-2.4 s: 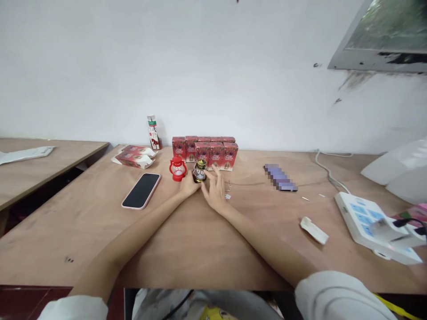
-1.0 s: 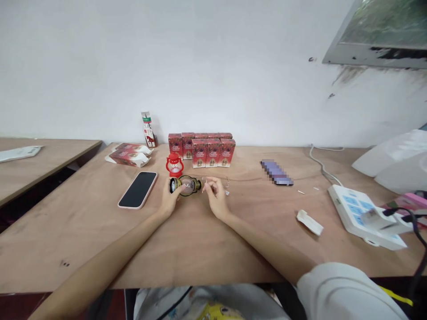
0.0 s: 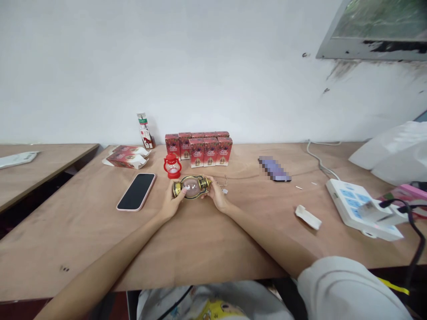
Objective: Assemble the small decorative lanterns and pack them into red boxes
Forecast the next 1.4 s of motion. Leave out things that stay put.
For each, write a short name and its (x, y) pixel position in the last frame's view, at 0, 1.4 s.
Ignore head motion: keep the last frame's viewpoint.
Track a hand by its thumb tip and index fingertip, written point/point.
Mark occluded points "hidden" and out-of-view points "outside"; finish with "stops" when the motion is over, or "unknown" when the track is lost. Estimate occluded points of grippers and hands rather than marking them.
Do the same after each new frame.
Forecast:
right hand: (210, 177)/(199, 179) (210, 179)/(209, 179)

